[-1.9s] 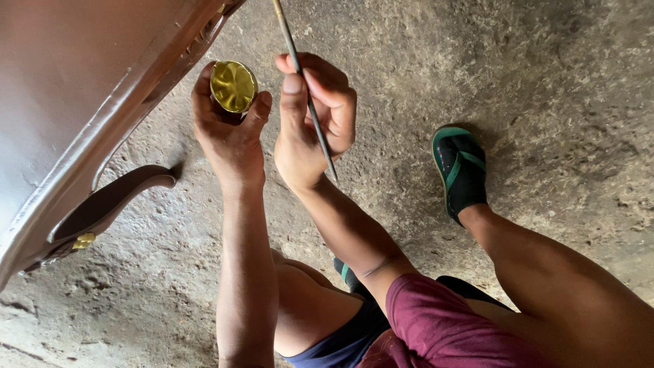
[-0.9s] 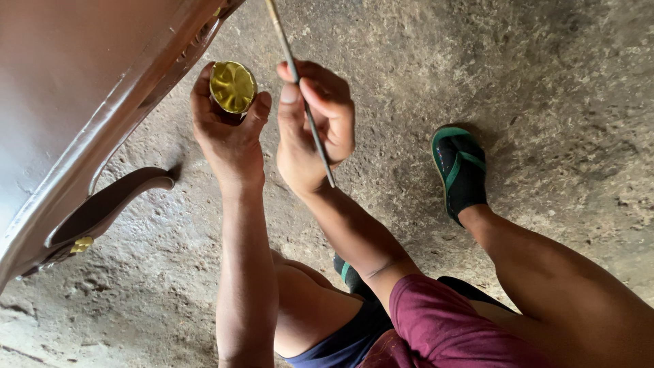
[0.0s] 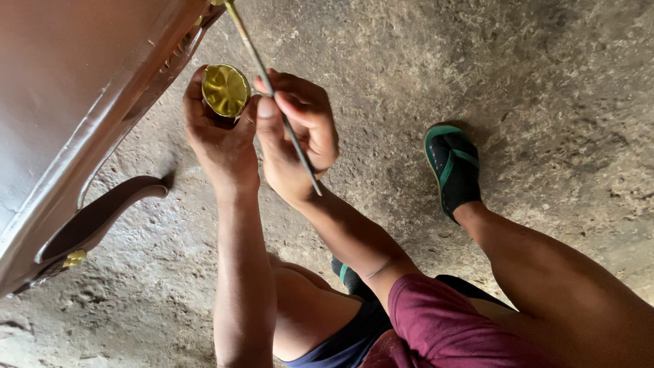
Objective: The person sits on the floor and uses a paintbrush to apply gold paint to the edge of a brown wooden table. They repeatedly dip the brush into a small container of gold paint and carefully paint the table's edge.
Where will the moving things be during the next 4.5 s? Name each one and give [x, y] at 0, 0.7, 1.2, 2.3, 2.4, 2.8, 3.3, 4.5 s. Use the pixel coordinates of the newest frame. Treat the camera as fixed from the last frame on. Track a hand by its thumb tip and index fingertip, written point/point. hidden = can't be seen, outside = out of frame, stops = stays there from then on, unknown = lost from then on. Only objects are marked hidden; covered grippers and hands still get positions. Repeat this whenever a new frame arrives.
small cup of gold paint: [226, 91] [225, 91] [221, 91] [221, 93] [221, 94] [217, 96] [213, 96] [220, 102]
thin grey paintbrush: [273, 96] [275, 86] [294, 87] [306, 77] [303, 79] [291, 87] [320, 119] [303, 123]
left hand: [257, 95]/[204, 67] [257, 96]/[204, 69] [256, 97]/[200, 70] [256, 101]/[201, 71] [256, 101]/[201, 72] [251, 101]/[196, 73] [245, 101]/[196, 74] [247, 109]/[181, 81]
right hand: [266, 98]/[278, 91] [264, 89]/[278, 83] [284, 93]/[293, 91] [301, 82]/[301, 85] [296, 86]/[302, 84] [279, 86]/[287, 82] [318, 133]/[327, 124] [292, 120]/[298, 115]

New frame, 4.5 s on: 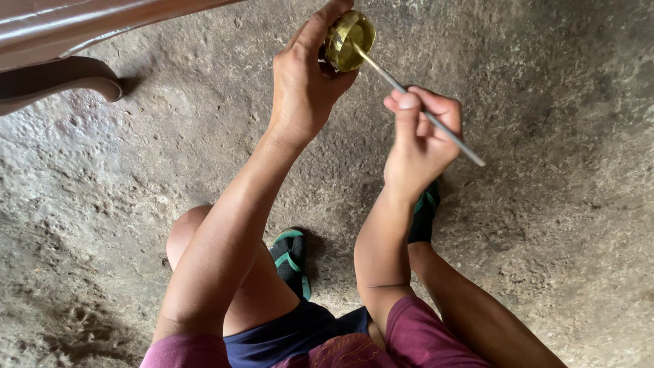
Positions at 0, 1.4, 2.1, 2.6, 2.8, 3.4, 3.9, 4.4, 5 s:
thin grey paintbrush: [417, 104] [442, 73] [427, 72] [418, 79] [418, 73] [454, 85] [472, 76] [480, 74] [470, 70]
right hand: [410, 96]/[416, 95] [445, 78]/[441, 79] [425, 77]/[421, 79] [414, 81]/[420, 80] [411, 78]/[420, 76] [445, 78]/[458, 73] [461, 60]/[470, 55] [468, 62]/[478, 56] [459, 59]/[469, 50]

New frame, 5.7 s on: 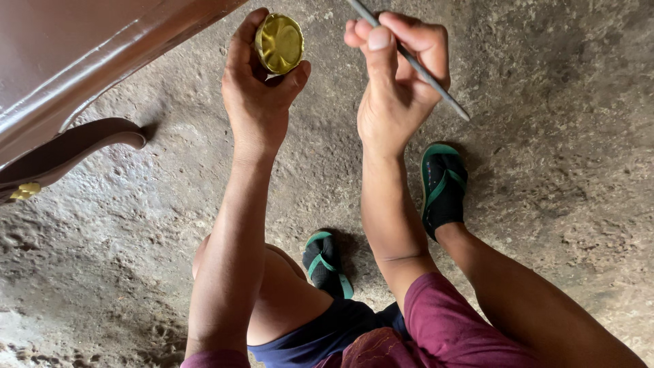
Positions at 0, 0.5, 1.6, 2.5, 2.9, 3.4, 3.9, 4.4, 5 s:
small cup of gold paint: [279, 44] [279, 47] [279, 48] [277, 48] [276, 46] [277, 48] [274, 51] [276, 49] [264, 68]
thin grey paintbrush: [396, 45] [419, 53] [361, 67] [359, 68] [363, 67] [350, 72] [370, 79] [377, 87] [338, 207]
left hand: [305, 64]/[262, 14] [305, 66]/[263, 17] [307, 69]/[263, 16] [305, 68]/[261, 18] [305, 66]/[261, 15] [305, 67]/[260, 15] [302, 69]/[257, 20] [302, 69]/[259, 19] [291, 83]/[242, 41]
right hand: [382, 36]/[391, 26] [405, 50]/[415, 39] [348, 68]/[365, 62] [344, 67]/[360, 63] [347, 69]/[362, 64] [340, 70]/[355, 63] [352, 71]/[366, 63] [368, 97]/[386, 92] [332, 208]/[340, 212]

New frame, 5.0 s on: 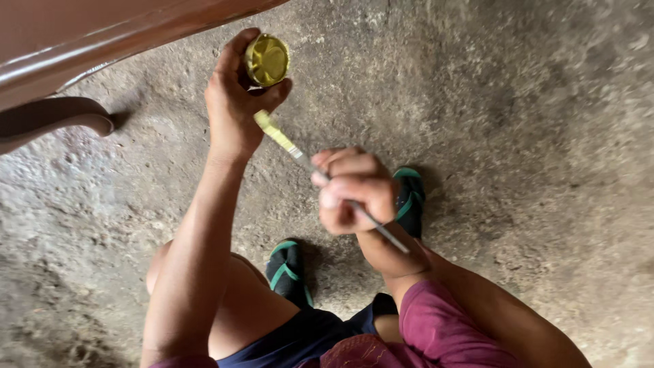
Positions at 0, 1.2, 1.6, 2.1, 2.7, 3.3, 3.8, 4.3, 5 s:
small cup of gold paint: [267, 60] [241, 165] [241, 170] [239, 171] [237, 173] [232, 170] [239, 170] stops
thin grey paintbrush: [330, 182] [332, 136] [294, 159] [272, 167] [292, 122] [316, 84] [332, 19] [317, 22] [315, 23]
left hand: [289, 80]/[252, 32] [259, 183]/[232, 144] [256, 181]/[227, 148] [255, 183]/[225, 149] [253, 184]/[222, 150] [249, 185]/[220, 148] [254, 185]/[227, 150] stops
right hand: [322, 184]/[332, 185] [320, 140]/[329, 125] [276, 162]/[280, 149] [255, 168]/[251, 161] [276, 135]/[287, 126] [309, 85]/[318, 73] [323, 13]/[326, 8] [308, 15]/[311, 11] [306, 15]/[307, 12]

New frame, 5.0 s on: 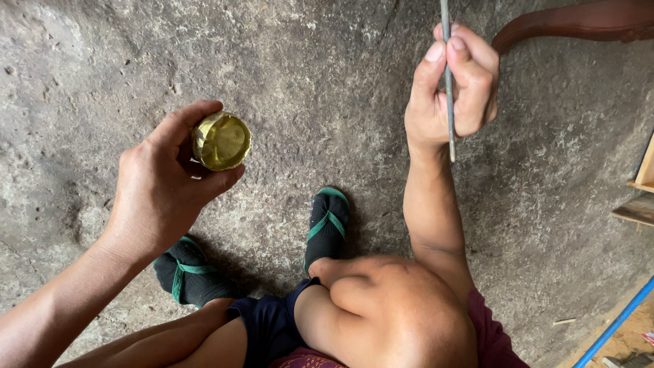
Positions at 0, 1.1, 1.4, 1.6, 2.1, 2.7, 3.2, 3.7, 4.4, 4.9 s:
thin grey paintbrush: [448, 57] [441, 59] [446, 60] [452, 64] [452, 53] [479, 54] [501, 50] [510, 44] [477, 45] [470, 47]
right hand: [442, 41]/[452, 43] [436, 39]/[444, 43] [442, 41]/[448, 46] [447, 47]/[456, 52] [446, 42]/[455, 45] [483, 42]/[481, 57] [507, 22]/[499, 42] [516, 21]/[508, 41] [468, 34]/[481, 35] [464, 38]/[473, 43]

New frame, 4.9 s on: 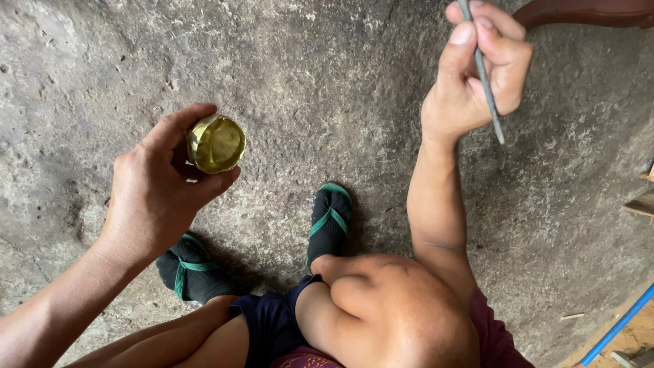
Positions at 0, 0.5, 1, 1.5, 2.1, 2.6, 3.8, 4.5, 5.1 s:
small cup of gold paint: [216, 144] [215, 145] [215, 147] [214, 146] [232, 143] [232, 150] [219, 140] stops
thin grey paintbrush: [474, 39] [481, 32] [491, 29] [505, 40] [417, 161] [332, 194] [413, 111] [415, 46] [415, 44]
left hand: [233, 174]/[210, 108] [232, 174]/[210, 109] [232, 175]/[208, 111] [232, 176]/[207, 111] [246, 171]/[223, 104] [245, 175]/[225, 115] [237, 169]/[210, 100] stops
right hand: [469, 30]/[478, 34] [480, 29]/[485, 36] [490, 20]/[491, 28] [506, 33]/[505, 43] [395, 164]/[408, 142] [291, 176]/[297, 171] [408, 114]/[420, 105] [409, 28]/[419, 32] [409, 22]/[415, 26]

